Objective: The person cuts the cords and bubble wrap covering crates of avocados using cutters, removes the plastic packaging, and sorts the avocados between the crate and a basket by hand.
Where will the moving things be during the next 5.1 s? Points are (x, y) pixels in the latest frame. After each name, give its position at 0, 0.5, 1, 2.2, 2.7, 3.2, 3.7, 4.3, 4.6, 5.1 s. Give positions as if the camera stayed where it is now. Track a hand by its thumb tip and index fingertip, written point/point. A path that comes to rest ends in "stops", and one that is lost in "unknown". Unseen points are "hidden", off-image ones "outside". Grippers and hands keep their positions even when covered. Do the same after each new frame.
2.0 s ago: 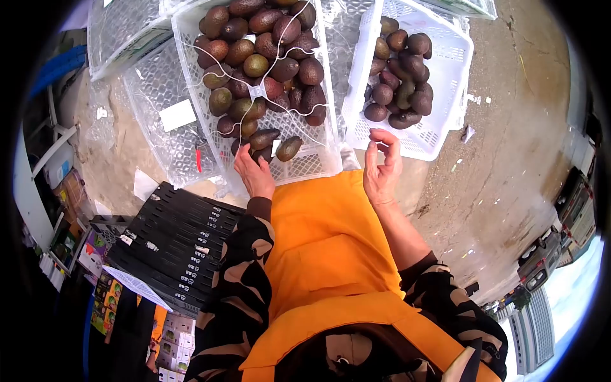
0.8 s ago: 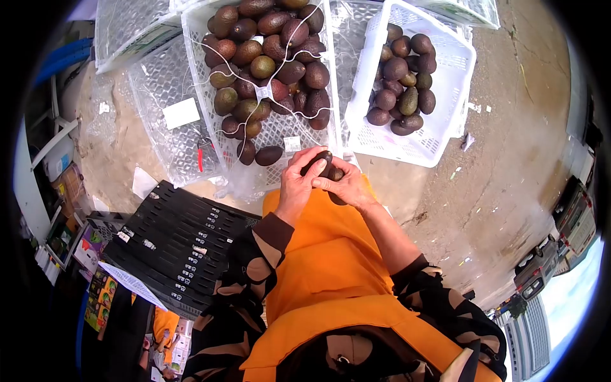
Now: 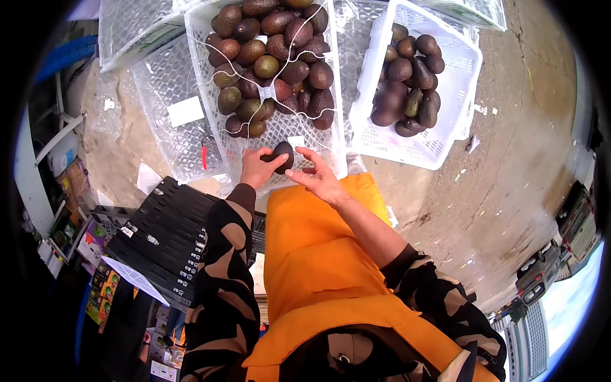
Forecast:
dark avocado: (283, 156) (437, 109) (444, 82) stops
dark brown avocado: (266, 158) (344, 87) hidden hidden hidden hidden hidden hidden hidden hidden
round yellow-green avocado: (266, 66) (266, 66) (266, 66) (266, 66) (266, 66) (417, 105) hidden hidden hidden hidden
reddish avocado: (282, 90) (282, 90) (282, 90) (282, 90) (347, 106) (412, 131) (398, 114) stops
green avocado: (229, 99) (229, 99) (229, 99) hidden hidden hidden (232, 94) (240, 108) (356, 146) hidden
dark purple avocado: hidden hidden hidden hidden hidden hidden hidden (266, 109) (387, 162) hidden
left hand: (286, 160)/(274, 155) (270, 117)/(234, 120) (267, 102)/(234, 115) (313, 132)/(290, 116) (276, 92)/(253, 89) (310, 127)/(295, 119) (261, 89)/(230, 88) (278, 115)/(251, 99) (383, 175)/(371, 143) (277, 117)/(254, 103)
right hand: (291, 171)/(300, 152) (428, 115)/(436, 110) (306, 12)/outside (425, 109)/(431, 94) (323, 171)/(321, 163) (432, 115)/(420, 109) (331, 169)/(327, 163) (342, 196)/(339, 190) (354, 205)/(354, 199) (354, 198)/(354, 196)

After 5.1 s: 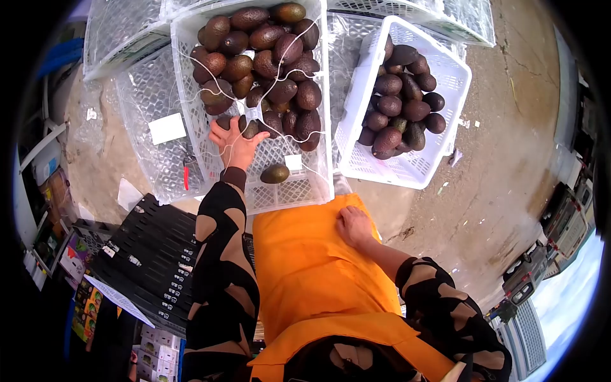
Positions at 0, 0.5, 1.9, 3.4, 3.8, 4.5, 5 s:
brown avocado: (225, 122) (390, 146) hidden hidden hidden hidden hidden
brown avocado: (249, 127) (405, 173) hidden hidden hidden hidden hidden
large dark brown avocado: hidden hidden hidden (279, 164) (331, 161) (346, 137) (353, 145)
left hand: (262, 138)/(239, 122) (368, 184)/(354, 159) (270, 116)/(269, 114) (281, 170)/(266, 153) (261, 166)/(269, 161) (274, 136)/(259, 123) (259, 138)/(246, 129)
right hand: (340, 220)/(341, 218) (339, 219)/(341, 216) (340, 219)/(342, 216) (332, 208)/(335, 201) (351, 150)/(318, 145) (385, 129)/(353, 110) (390, 137)/(360, 126)

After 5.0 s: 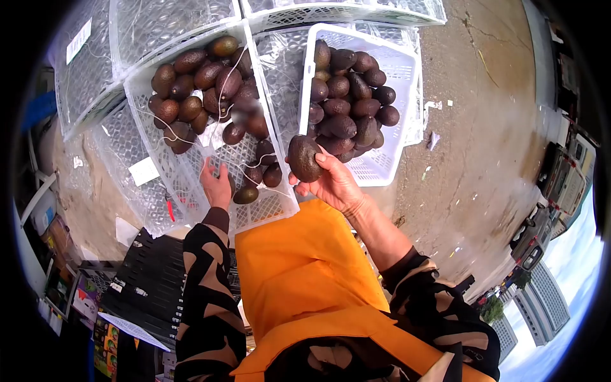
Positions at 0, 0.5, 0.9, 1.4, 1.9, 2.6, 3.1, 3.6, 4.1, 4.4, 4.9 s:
olive green avocado: (245, 195) (245, 195) (245, 195) (245, 195) (245, 195) (245, 195) (245, 195) (260, 173) (207, 208) (205, 206) (234, 166)
large dark brown avocado: (305, 159) (387, 102) (334, 52) stops
reddish brown avocado: (254, 126) (254, 126) (254, 126) (243, 136) (360, 110) (368, 78) (368, 78) (368, 78) (368, 78) (368, 78) hidden
dark avocado: hidden hidden hidden (259, 154) (259, 154) (242, 196) hidden hidden hidden hidden hidden
dark brown avocado: hidden hidden hidden (251, 179) (251, 179) (260, 228) hidden hidden hidden hidden hidden
dark blemished avocado: (272, 175) (272, 175) (272, 175) (272, 175) (272, 175) (272, 175) (272, 175) (272, 175) (250, 203) (257, 189) outside
left hand: (223, 167)/(211, 160) (256, 183)/(251, 175) (264, 138)/(238, 127) (250, 147)/(236, 139) (274, 187)/(263, 176) (241, 197)/(239, 182) (270, 185)/(254, 169) (282, 187)/(258, 160) (249, 221)/(211, 205) (217, 213)/(202, 201) (239, 160)/(231, 152)
right hand: (320, 153)/(296, 146) (398, 115)/(394, 106) (320, 224)/(318, 222) (312, 229)/(313, 226) (313, 227)/(314, 225) (312, 227)/(313, 224) (311, 227)/(312, 225) (294, 228)/(292, 222) (253, 204)/(251, 190) (269, 181)/(253, 166) outside

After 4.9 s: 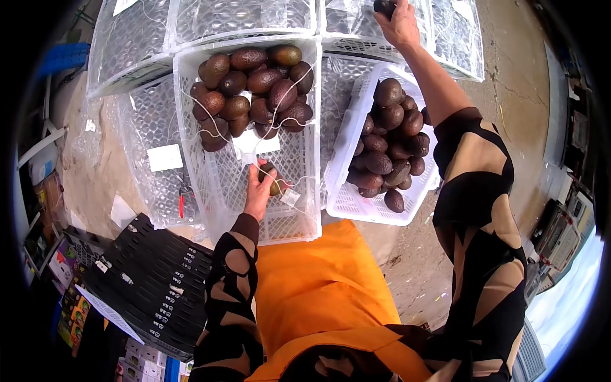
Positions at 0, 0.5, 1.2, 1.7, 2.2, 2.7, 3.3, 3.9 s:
dark brown avocado: hidden hidden hidden hidden (280, 160) (411, 180) hidden hidden
round brown avocado: hidden hidden hidden hidden hidden (285, 88) (307, 133) hidden
left hand: (274, 174)/(267, 163) (270, 129)/(256, 98) (281, 130)/(265, 112) (227, 110)/(219, 94) (234, 70)/(213, 62) (287, 99)/(280, 75) (320, 143)/(303, 105) (267, 74)/(272, 48)
right hand: (381, 15)/(400, 2) (365, 113)/(366, 103) (363, 205)/(364, 200) (296, 184)/(298, 177) (286, 148)/(275, 138) (393, 190)/(407, 170) (354, 236)/(354, 231) (338, 248)/(339, 246)

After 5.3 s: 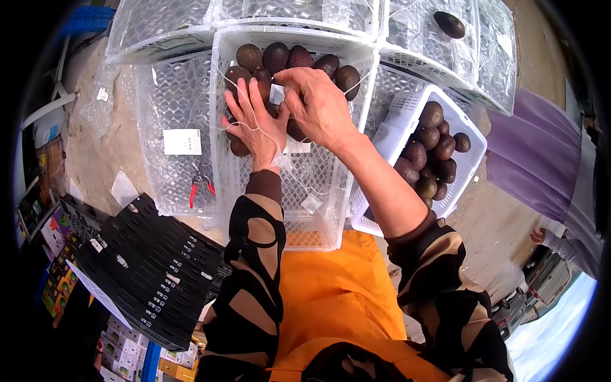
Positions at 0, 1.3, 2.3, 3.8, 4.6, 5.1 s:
dark purple avocado: (276, 56) (276, 56) (276, 56) (276, 56) (276, 56) (302, 66)
dark purple avocado: (300, 58) (300, 58) (300, 58) (300, 58) (300, 58) (335, 76)
left hand: (282, 109)/(256, 84) (268, 222)/(261, 206) (274, 204)/(269, 198) (286, 152)/(266, 134) (286, 146)/(280, 127) (328, 93)/(328, 71)
right hand: (292, 99)/(289, 83) (291, 212)/(297, 196) (309, 138)/(335, 133) (304, 138)/(303, 113) (308, 114)/(320, 85) (315, 151)/(320, 126)

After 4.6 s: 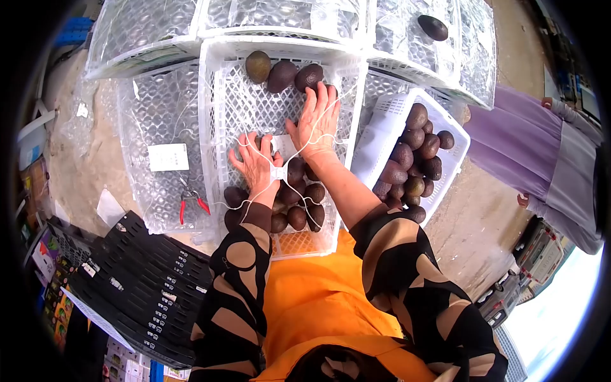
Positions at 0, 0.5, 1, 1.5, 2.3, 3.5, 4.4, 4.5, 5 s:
round olive avocado: (258, 66) (258, 66) (282, 69) hidden hidden hidden hidden hidden hidden
dark purple avocado: (281, 76) (285, 74) (294, 92) hidden hidden hidden hidden hidden hidden
dark purple avocado: (308, 77) (319, 84) (326, 104) hidden hidden hidden hidden hidden hidden
left hand: (275, 156)/(268, 137) (315, 100)/(315, 79) (325, 129)/(329, 105) (293, 177)/(298, 164) (418, 156)/(409, 126) (302, 242)/(297, 232) (359, 234)/(369, 222) (377, 224)/(383, 213) (320, 246)/(311, 230)
right hand: (296, 123)/(308, 94) (304, 159)/(308, 134) (408, 110)/(428, 112) (374, 160)/(381, 145) (408, 230)/(411, 225) (355, 230)/(368, 213) (384, 215)/(398, 205) (391, 197)/(410, 191) (334, 254)/(350, 230)

